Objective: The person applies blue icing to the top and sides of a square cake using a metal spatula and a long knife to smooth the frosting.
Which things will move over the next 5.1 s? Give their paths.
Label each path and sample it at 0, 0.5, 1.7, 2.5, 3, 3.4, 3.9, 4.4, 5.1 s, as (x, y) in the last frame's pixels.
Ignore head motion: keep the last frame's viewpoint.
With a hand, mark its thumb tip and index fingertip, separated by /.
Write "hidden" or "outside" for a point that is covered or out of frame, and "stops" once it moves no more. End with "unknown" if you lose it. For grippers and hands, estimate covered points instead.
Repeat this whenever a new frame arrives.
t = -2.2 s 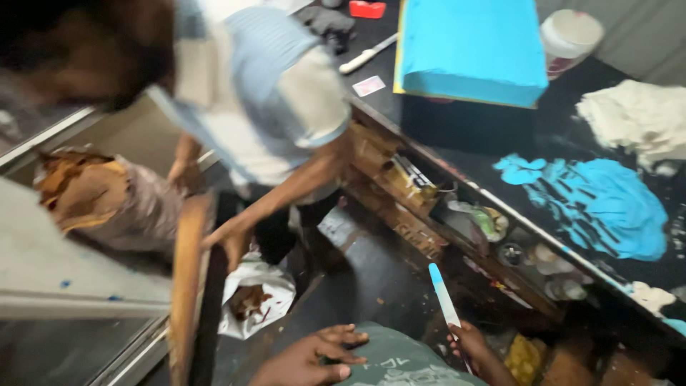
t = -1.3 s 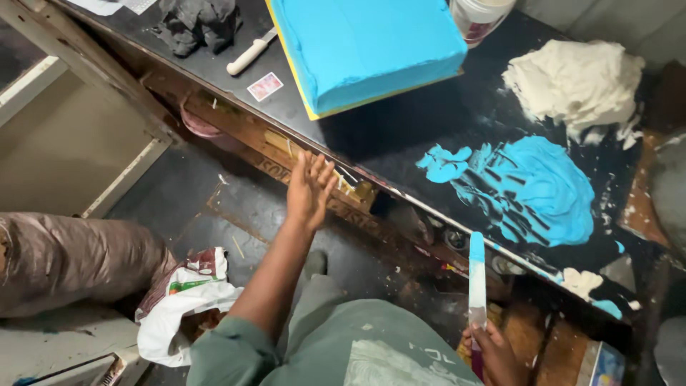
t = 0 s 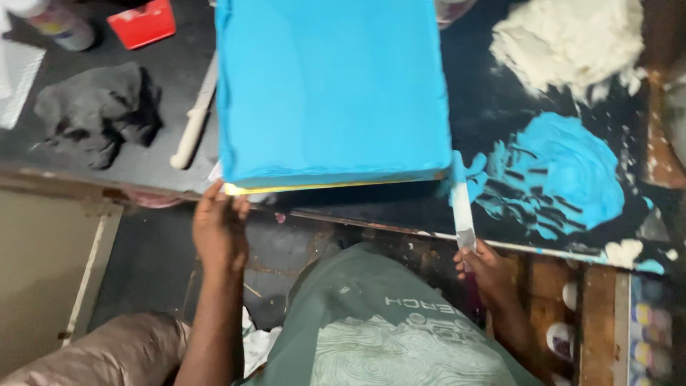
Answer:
square blue-iced cake on yellow board: (332, 86) (350, 107) (405, 69) (349, 93) (402, 52) (414, 40) (428, 48) (427, 53) (434, 52)
metal icing spatula with purple handle: (465, 227) (515, 265) (606, 229) (557, 225) (601, 120) (363, 68) (342, 60) (347, 52) (314, 5)
left hand: (225, 195)/(226, 178) (374, 257)/(380, 236) (396, 205)/(387, 167) (324, 206)/(315, 181) (389, 197)/(376, 164) (378, 192)/(372, 139) (387, 189)/(391, 143) (387, 188)/(392, 145) (388, 179)/(400, 152)
right hand: (465, 250)/(458, 244) (512, 287)/(504, 286) (611, 260)/(611, 241) (589, 270)/(568, 259) outside/(657, 115) (460, 64)/(368, 48) (370, 66)/(333, 49) (375, 68)/(339, 42) (332, 31)/(294, 7)

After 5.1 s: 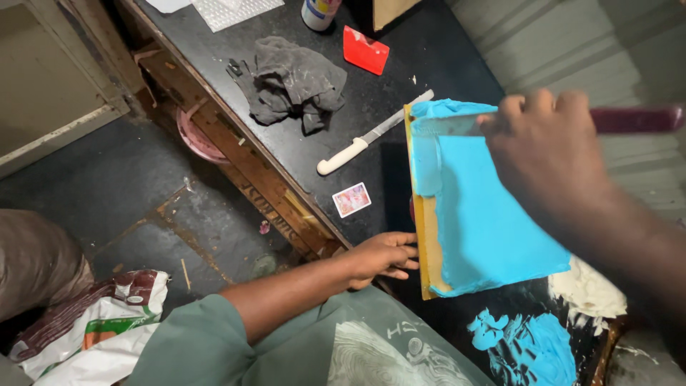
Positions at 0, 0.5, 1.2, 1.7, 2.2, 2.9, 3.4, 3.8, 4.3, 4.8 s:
square blue-iced cake on yellow board: (485, 198) (481, 199) (486, 185) (485, 197) (480, 192) (480, 192) (480, 192) (458, 170) (447, 173) (485, 189)
metal icing spatula with purple handle: (509, 123) (495, 102) (509, 201) (550, 138) outside outside outside outside (593, 382) (535, 251)
left hand: (417, 251)/(427, 241) (407, 262)/(424, 241) (414, 245)/(423, 234) (406, 253)/(420, 238) (383, 275)/(389, 270) (413, 329)/(412, 336) (417, 300)/(416, 293) (415, 265)/(422, 257) (393, 257)/(402, 257) (401, 271)/(414, 263)
right hand: (509, 143)/(493, 113) (497, 126)/(474, 98) (530, 231)/(506, 194) (583, 187)/(552, 143) (500, 379)/(498, 364) outside outside outside outside (579, 299)/(539, 239)

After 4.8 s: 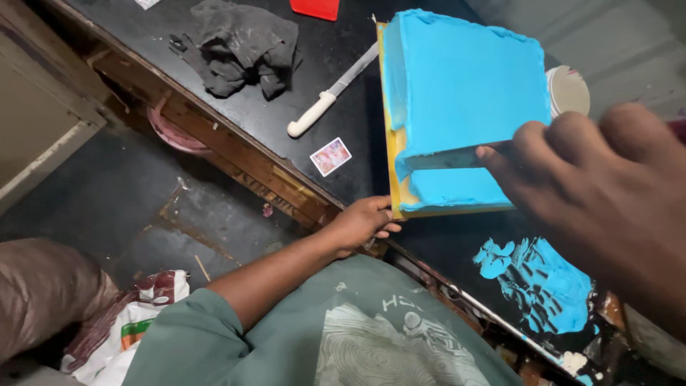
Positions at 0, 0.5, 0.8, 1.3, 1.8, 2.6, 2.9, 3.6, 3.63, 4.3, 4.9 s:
square blue-iced cake on yellow board: (466, 113) (462, 111) (465, 115) (451, 133) (505, 136) hidden hidden hidden hidden (479, 102) (494, 99)
metal icing spatula with purple handle: (498, 154) (485, 137) (491, 128) (479, 62) outside outside outside outside outside (588, 374) (521, 370)
left hand: (391, 213)/(405, 203) (398, 220)/(411, 216) (403, 224)/(415, 222) (408, 230)/(421, 225) (429, 272)/(444, 271) (516, 369)/(516, 375) (515, 365)/(517, 372) (495, 277)/(502, 280) (490, 268)/(498, 271) (421, 226)/(420, 189) (435, 220)/(422, 181)
right hand: (549, 192)/(500, 140) (509, 182)/(476, 145) (507, 182)/(481, 123) (455, 88)/(465, 76) outside outside outside outside outside outside/(583, 382) (522, 383)/(517, 367)

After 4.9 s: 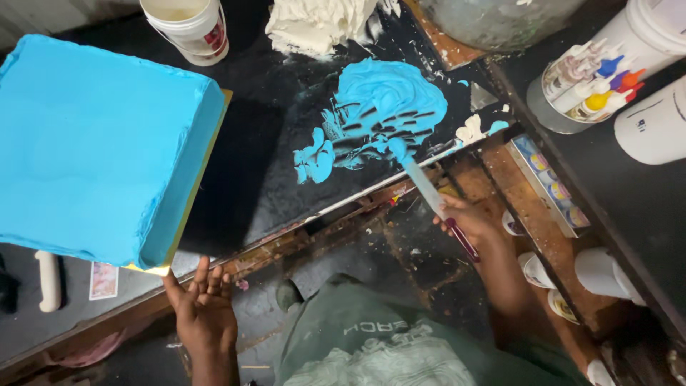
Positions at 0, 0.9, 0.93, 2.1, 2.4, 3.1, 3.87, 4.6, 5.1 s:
square blue-iced cake on yellow board: (102, 152) (41, 208) (34, 212) (1, 181) outside (40, 177) (10, 169) (10, 180) (16, 169)
metal icing spatula with purple handle: (433, 199) (273, 176) (242, 189) outside outside outside outside (17, 262) outside
left hand: (194, 285)/(163, 264) (148, 309)/(143, 277) (142, 311)/(137, 279) (123, 289)/(118, 252) (126, 297)/(118, 254) (169, 285)/(160, 246) (161, 279)/(159, 239) (134, 283)/(139, 247) (127, 279)/(134, 245)
right hand: (440, 210)/(432, 198) (327, 169)/(278, 173) (300, 182)/(243, 186) outside outside outside outside (38, 269)/(18, 257) outside

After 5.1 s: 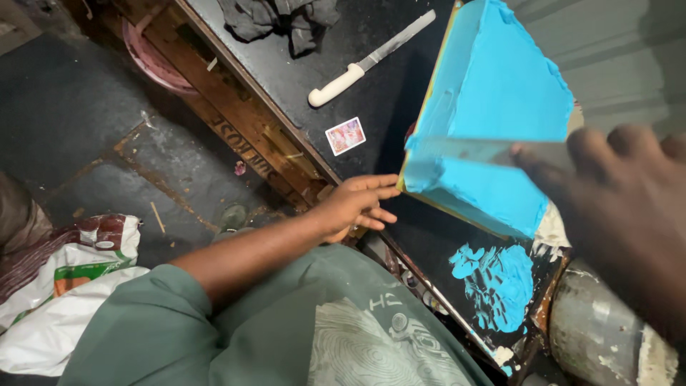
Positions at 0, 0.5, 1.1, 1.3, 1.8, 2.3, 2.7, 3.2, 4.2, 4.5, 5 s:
square blue-iced cake on yellow board: (493, 118) (495, 120) (494, 119) (491, 123) (473, 158) (481, 161) (490, 141) (486, 144) (481, 136) (476, 136) (469, 160)
metal icing spatula with purple handle: (520, 153) (510, 167) (521, 144) (519, 152) (519, 231) (507, 252) (505, 231) (533, 121) (494, 159) (499, 159) (512, 217)
left hand: (380, 195)/(393, 180) (371, 180)/(388, 157) (367, 147)/(383, 130) (363, 134)/(379, 115) (355, 83)/(361, 55) (394, 112)/(400, 94) (383, 216)/(402, 194) (382, 207)/(403, 189) (359, 156)/(377, 144) (359, 137)/(372, 125) (354, 92)/(356, 71)
right hand: (570, 185)/(524, 144) (540, 203)/(502, 156) (551, 171)/(528, 141) (565, 200)/(527, 148) (544, 261)/(528, 235) (546, 301)/(509, 250) (556, 288)/(509, 225) (557, 179)/(541, 130) (529, 192)/(499, 153) (548, 205)/(510, 157) (538, 249)/(518, 212)

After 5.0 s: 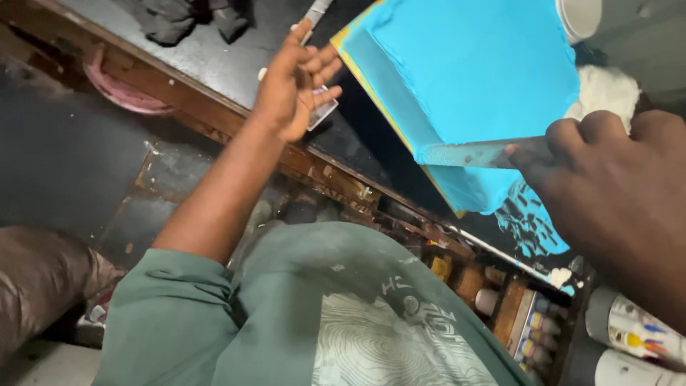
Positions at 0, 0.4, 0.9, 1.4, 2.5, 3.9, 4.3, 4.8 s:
square blue-iced cake on yellow board: (466, 91) (463, 91) (478, 62) (472, 47) (462, 53) hidden (462, 28) (458, 25)
metal icing spatula with purple handle: (520, 152) (517, 195) (509, 172) (488, 154) (466, 113) (501, 156) (491, 119) outside
left hand: (310, 53)/(313, 24) outside (385, 127)/(401, 141) (370, 155)/(389, 147) (334, 127)/(362, 116) unknown
right hand: (557, 185)/(527, 144) (560, 237)/(524, 190) (572, 221)/(517, 167) (543, 201)/(493, 139) (518, 156)/(466, 97) (548, 204)/(507, 150) (546, 164)/(492, 106) (526, 12)/outside

